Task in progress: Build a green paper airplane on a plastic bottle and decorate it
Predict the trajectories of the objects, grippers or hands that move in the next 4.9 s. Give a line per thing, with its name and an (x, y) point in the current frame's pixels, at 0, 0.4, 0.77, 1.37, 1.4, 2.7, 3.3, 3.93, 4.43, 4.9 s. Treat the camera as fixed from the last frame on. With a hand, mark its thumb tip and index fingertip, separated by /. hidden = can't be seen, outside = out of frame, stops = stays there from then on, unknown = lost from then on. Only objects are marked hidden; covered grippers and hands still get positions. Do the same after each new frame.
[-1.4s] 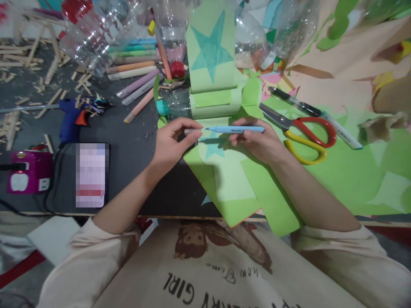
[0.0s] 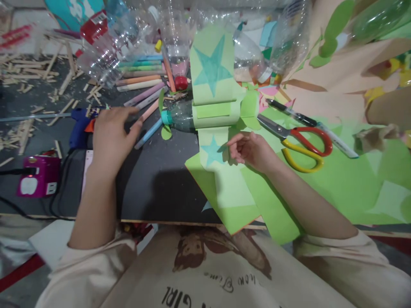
green paper and bottle airplane: (213, 112) (213, 112) (213, 112) (213, 112) (213, 112) (222, 120) (213, 102) (213, 115) (226, 139) (224, 133)
lavender-gray marker: (150, 98) (155, 89) (207, 125) (243, 144) (244, 143) (256, 181) (272, 160) (297, 139) (259, 142) (274, 124)
translucent gray marker cap: hidden hidden (179, 136) hidden hidden hidden hidden hidden hidden (161, 132)
left hand: (145, 125)/(142, 116) (151, 94)/(139, 102) (185, 136)/(184, 133) (181, 136)/(190, 133) (180, 135)/(189, 134) (164, 124)/(194, 119) (184, 136)/(176, 114) (188, 135)/(184, 115) (176, 125)/(185, 124) (203, 147)/(194, 123)
right hand: (249, 132)/(229, 147) (241, 138)/(229, 149) (234, 158)/(219, 151) (250, 139)/(238, 142) (251, 138)/(239, 141) (237, 190)/(240, 185) (257, 178)/(250, 170) (303, 153)/(287, 126) (241, 141)/(227, 134) (246, 122)/(238, 118)

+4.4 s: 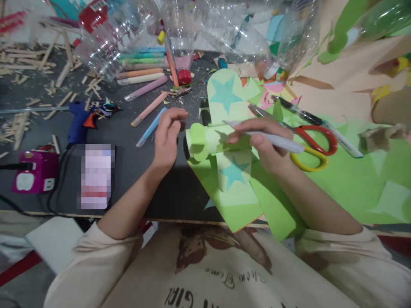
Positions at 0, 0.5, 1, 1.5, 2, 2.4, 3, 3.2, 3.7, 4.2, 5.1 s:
lavender-gray marker: (268, 138) (284, 120) (257, 137) (254, 139) (260, 136) (254, 137) (258, 136) (256, 137) (257, 136) (258, 137) (267, 132)
left hand: (178, 121)/(187, 120) (206, 144)/(196, 119) stops
right hand: (248, 138)/(233, 130) (253, 117)/(244, 113) (226, 133)/(231, 142) (224, 138)/(231, 147) (226, 134)/(232, 143) (225, 134)/(231, 143) (226, 132)/(235, 142) (227, 133)/(233, 143) (228, 132)/(236, 143) (227, 131)/(235, 142) (229, 133)/(234, 137)

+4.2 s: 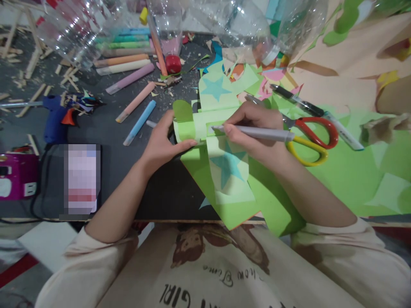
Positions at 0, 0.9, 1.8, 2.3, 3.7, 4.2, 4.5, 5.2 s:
lavender-gray marker: (256, 133) (266, 127) (263, 130) (262, 129) (267, 125) (269, 123) (265, 126) (268, 122)
right hand: (222, 127)/(230, 139) (223, 129)/(229, 133) (222, 133)/(233, 140) (221, 130)/(229, 135) (222, 126)/(234, 136) (223, 125)/(236, 134) (224, 127)/(235, 137) (228, 120)/(238, 132)

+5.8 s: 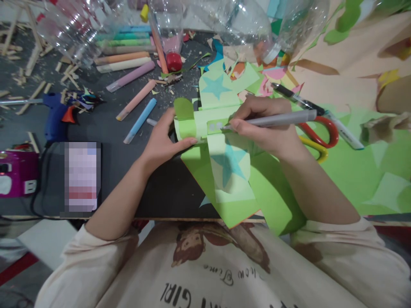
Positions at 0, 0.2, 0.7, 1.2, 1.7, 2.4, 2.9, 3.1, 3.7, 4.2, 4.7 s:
lavender-gray marker: (271, 121) (269, 122) (281, 115) (271, 121) (266, 126) (265, 129) (264, 126) (268, 128) (269, 125) (264, 128) (267, 125)
left hand: (198, 140)/(189, 107) (198, 140)/(188, 107) (198, 140)/(189, 109) (191, 136)/(183, 107) stops
right hand: (226, 123)/(239, 134) (225, 123)/(238, 134) (236, 110)/(243, 126) (229, 121)/(230, 129) (223, 129)/(234, 132) (223, 132)/(235, 138) (224, 126)/(233, 134) (228, 126)/(239, 133) (225, 127)/(236, 135) (223, 127)/(230, 134) (226, 123)/(234, 132)

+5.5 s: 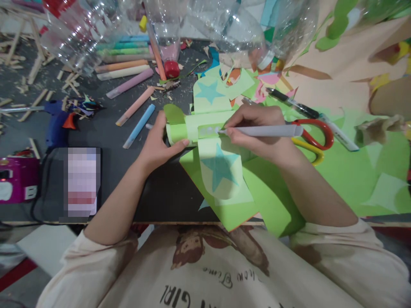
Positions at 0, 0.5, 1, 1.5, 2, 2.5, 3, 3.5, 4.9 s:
lavender-gray marker: (262, 131) (265, 130) (265, 129) (265, 129) (271, 123) (265, 130) (260, 133) (259, 134) (264, 129)
left hand: (191, 143)/(182, 112) (190, 143)/(183, 112) (190, 142)/(182, 112) (191, 143)/(182, 112) (189, 140)/(180, 113) (184, 138)/(178, 115) stops
right hand: (222, 132)/(233, 140) (223, 131)/(235, 140) (223, 133)/(236, 140) (222, 132)/(235, 139) (225, 129)/(238, 134) (226, 132)/(234, 133) (224, 130)/(232, 133) (219, 137)/(232, 139) (223, 127)/(233, 132)

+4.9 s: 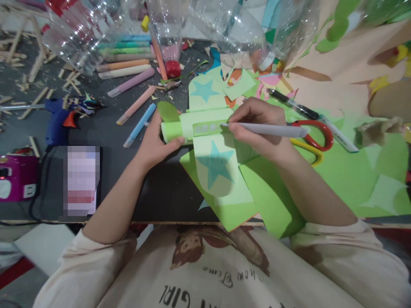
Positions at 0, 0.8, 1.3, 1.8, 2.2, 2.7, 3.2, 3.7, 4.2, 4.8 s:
lavender-gray marker: (265, 129) (264, 130) (268, 128) (268, 128) (265, 130) (266, 130) (267, 129) (265, 127) (285, 113) (269, 132)
right hand: (224, 126)/(234, 132) (224, 127)/(231, 132) (226, 127)/(234, 133) (227, 128)/(236, 135) (225, 131)/(236, 136) (223, 131)/(236, 136) (227, 130)/(238, 138) (227, 127)/(236, 134) (240, 114)/(245, 123) (231, 130)/(241, 130)

